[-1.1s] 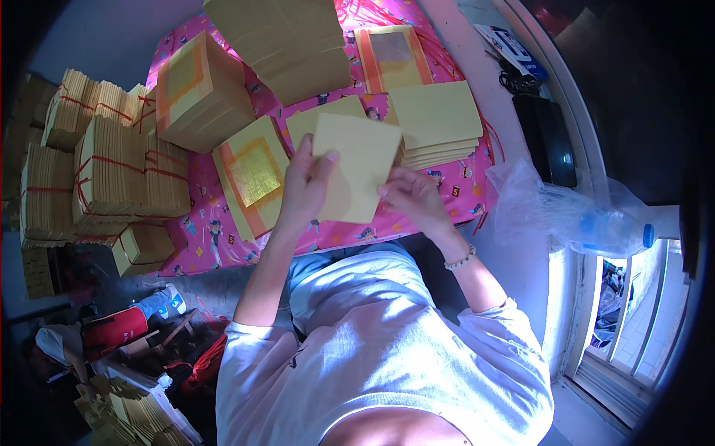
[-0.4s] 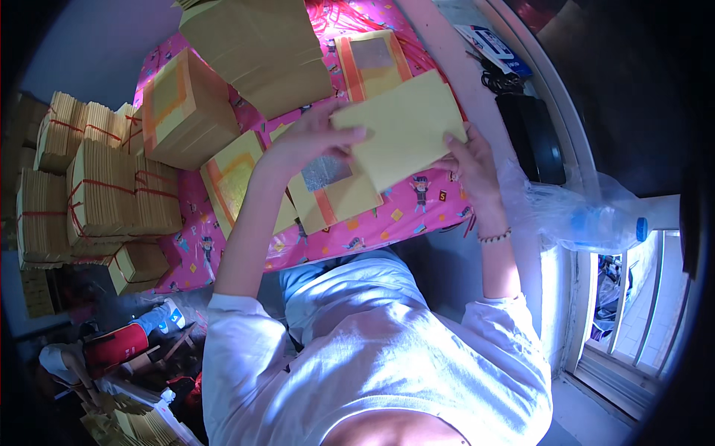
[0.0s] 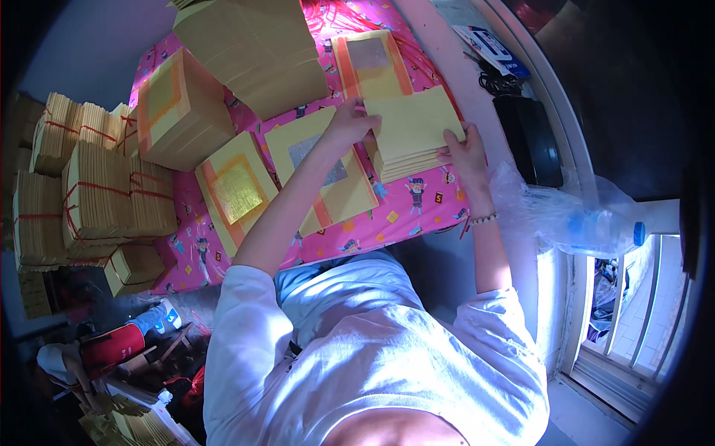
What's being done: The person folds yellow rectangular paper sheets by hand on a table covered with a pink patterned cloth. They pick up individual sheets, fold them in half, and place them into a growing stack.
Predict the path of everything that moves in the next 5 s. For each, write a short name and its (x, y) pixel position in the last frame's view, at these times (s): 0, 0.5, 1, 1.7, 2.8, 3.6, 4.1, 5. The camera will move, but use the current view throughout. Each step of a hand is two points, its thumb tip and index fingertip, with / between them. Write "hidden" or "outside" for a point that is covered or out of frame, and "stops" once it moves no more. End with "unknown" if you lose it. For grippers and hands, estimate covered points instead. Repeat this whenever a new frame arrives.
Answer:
folded yellow paper sheet: (413, 123) (412, 138) (405, 139) (403, 133) (404, 126) stops
left hand: (382, 118)/(374, 104) (381, 136)/(373, 123) (378, 136)/(367, 122) (333, 232)/(327, 210) (325, 222)/(319, 217) (325, 207)/(321, 188) (297, 205)/(295, 179) (316, 183)/(311, 155)
right hand: (445, 132)/(450, 129) (445, 143)/(452, 134) (402, 156)/(414, 130) (406, 140)/(416, 121) (353, 214)/(352, 209) (337, 202)/(334, 188) (323, 205)/(337, 145) (330, 188)/(331, 157)

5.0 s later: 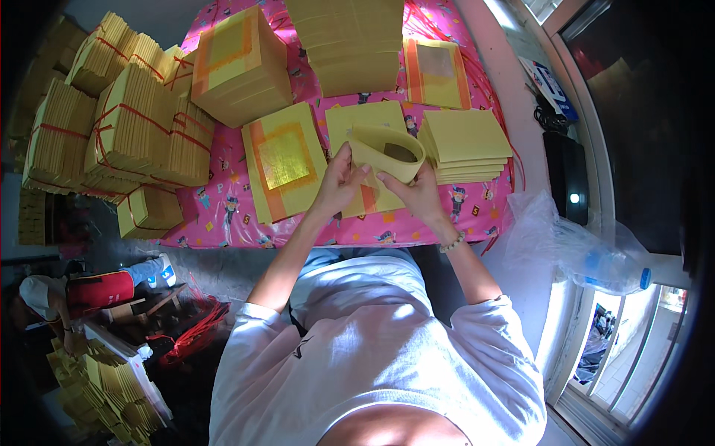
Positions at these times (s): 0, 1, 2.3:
yellow paper sheet with silver foil square: (387, 155) (384, 162) (398, 178)
left hand: (369, 168)/(370, 141) (376, 144)/(381, 137) (381, 164)/(379, 148)
right hand: (382, 176)/(389, 147) (395, 149)/(390, 142) (407, 177)/(407, 159)

